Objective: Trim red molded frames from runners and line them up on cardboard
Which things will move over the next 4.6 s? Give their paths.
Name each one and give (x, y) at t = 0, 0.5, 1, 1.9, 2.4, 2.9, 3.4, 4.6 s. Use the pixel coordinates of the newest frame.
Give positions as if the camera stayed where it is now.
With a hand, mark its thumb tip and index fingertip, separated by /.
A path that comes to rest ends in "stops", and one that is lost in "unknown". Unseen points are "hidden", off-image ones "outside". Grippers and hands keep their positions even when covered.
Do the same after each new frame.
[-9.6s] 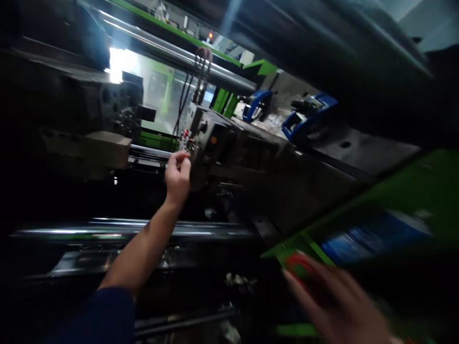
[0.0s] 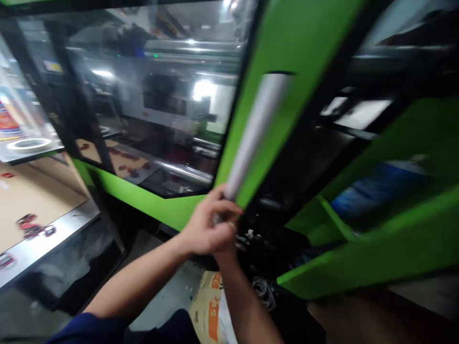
green sliding machine door: (172, 110) (93, 182) stops
metal nail clipper with yellow lever: hidden hidden (74, 211) (63, 209) outside outside outside outside
left hand: (234, 229)/(246, 218) (49, 236)/(51, 234) (11, 264)/(12, 248) outside outside outside outside outside

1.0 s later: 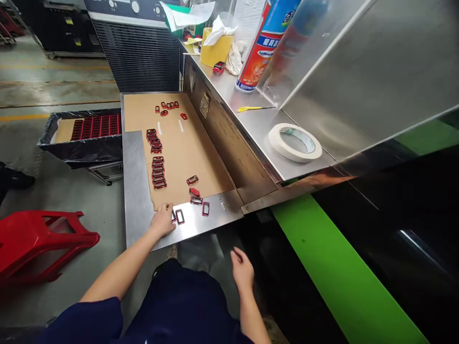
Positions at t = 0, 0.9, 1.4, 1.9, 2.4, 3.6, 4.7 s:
red and black molded frame: (172, 215) (194, 204) (173, 206) (159, 208) (162, 205) (165, 204) (167, 211)
metal nail clipper with yellow lever: (223, 204) (224, 206) (180, 235) (172, 237) (186, 216) (186, 226) (189, 216)
left hand: (173, 224)/(174, 205) (199, 227)/(186, 202) (166, 207)/(182, 220) (157, 215)/(171, 222) (172, 233)/(168, 203) (178, 235)/(174, 200) (176, 241)/(170, 209)
right hand: (228, 234)/(231, 234) (225, 206)/(222, 206) (186, 235)/(182, 228) (175, 241)/(171, 232) (187, 215)/(180, 215) (184, 232)/(182, 231) (192, 218)/(193, 217)

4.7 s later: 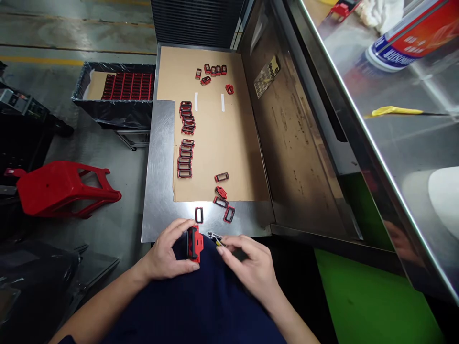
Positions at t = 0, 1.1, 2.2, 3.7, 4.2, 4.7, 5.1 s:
red and black molded frame: (194, 244) (185, 181) stops
red and black molded frame: (199, 215) (199, 215) (207, 252) (205, 247) (202, 244) (189, 231) (192, 219)
metal nail clipper with yellow lever: (217, 240) (220, 256) (219, 260) (215, 258) (216, 248) (227, 255) (224, 245)
left hand: (196, 266)/(194, 222) (196, 210)/(194, 198) (211, 273)/(213, 233) (208, 269)/(209, 228) (205, 264)/(203, 226) (192, 255)/(185, 215) (198, 231)/(188, 205)
right hand: (221, 247)/(222, 245) (227, 261)/(224, 265) (217, 268)/(215, 268) (215, 266)/(211, 264) (223, 256)/(221, 257) (234, 260)/(231, 264) (228, 250)/(225, 252)

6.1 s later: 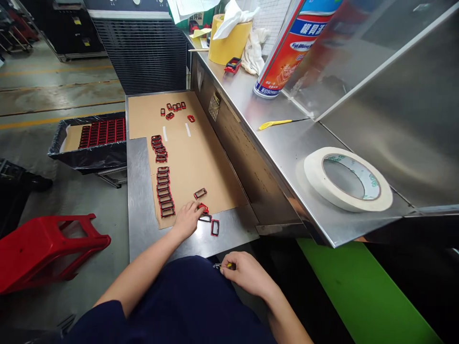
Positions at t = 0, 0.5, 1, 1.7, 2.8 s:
red and black molded frame: (203, 207) (198, 207) (194, 244) (181, 250) (182, 260)
metal nail clipper with yellow lever: (222, 266) (214, 256) (187, 261) (186, 272) (204, 268)
left hand: (196, 216)/(204, 211) (196, 211)/(199, 206) (193, 240)/(195, 246) (177, 233)/(188, 247) (192, 291)/(186, 242)
right hand: (226, 270)/(224, 275) (217, 260)/(217, 264) (192, 265)/(192, 267) (190, 281)/(189, 282) (207, 277)/(203, 276)

